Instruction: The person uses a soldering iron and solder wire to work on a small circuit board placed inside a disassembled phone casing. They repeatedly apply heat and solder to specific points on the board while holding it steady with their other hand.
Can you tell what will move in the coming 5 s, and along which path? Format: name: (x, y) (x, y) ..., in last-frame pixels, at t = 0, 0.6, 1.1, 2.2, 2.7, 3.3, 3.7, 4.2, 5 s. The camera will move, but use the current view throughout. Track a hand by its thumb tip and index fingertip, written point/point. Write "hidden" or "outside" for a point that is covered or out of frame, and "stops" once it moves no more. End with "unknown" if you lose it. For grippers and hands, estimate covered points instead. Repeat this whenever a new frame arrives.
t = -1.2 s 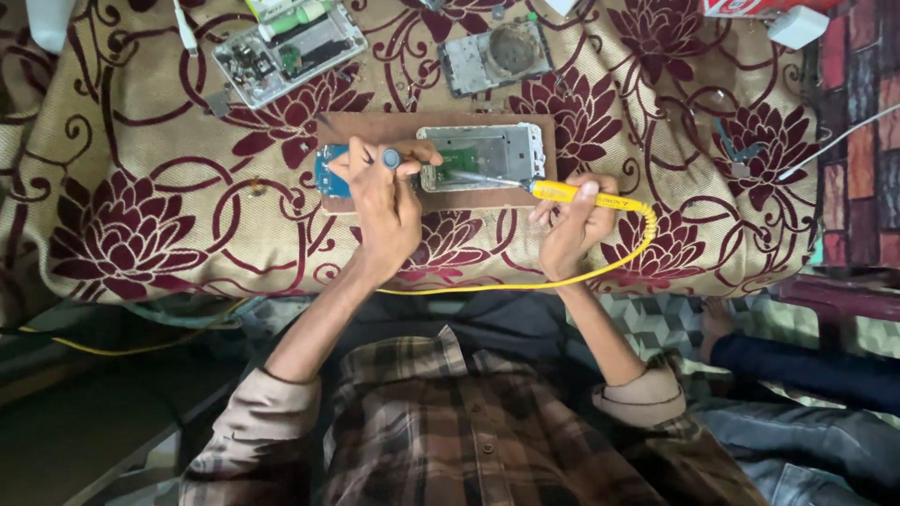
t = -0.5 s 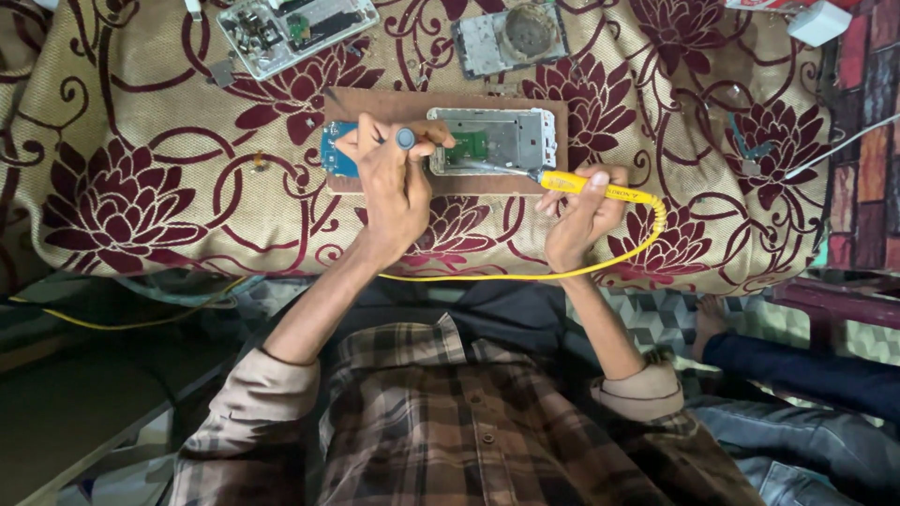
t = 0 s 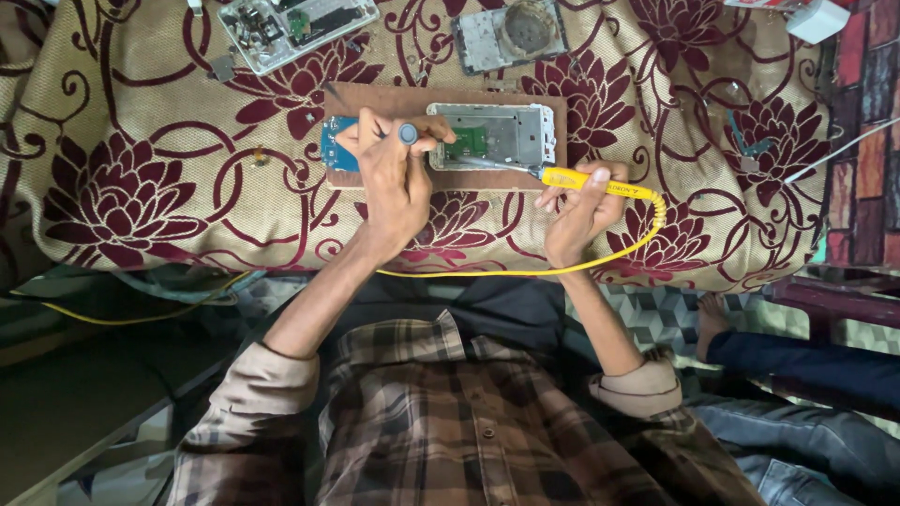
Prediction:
yellow soldering iron: (567, 177) (570, 179) (591, 185) (583, 189) (556, 138) (547, 133) (567, 172) (577, 160) (591, 181)
small screwdriver with grey-blue cap: (409, 135) (408, 135) (409, 135) (408, 136) (406, 140) (402, 140) (408, 148) (405, 153) (396, 155)
left hand: (421, 135)/(431, 144) (420, 140)/(435, 143) (417, 146)/(437, 146) (419, 140)/(440, 145) (414, 149)/(434, 148) (414, 152)/(434, 148) (414, 162)/(434, 161) (415, 168)/(432, 168) (406, 171)/(425, 167)
right hand: (604, 174)/(583, 172) (605, 175)/(583, 175) (632, 184)/(607, 179) (620, 181)/(601, 186) (577, 112)/(589, 143) (543, 108)/(565, 138) (565, 127)/(568, 171) (601, 122)/(585, 163) (627, 157)/(598, 170)

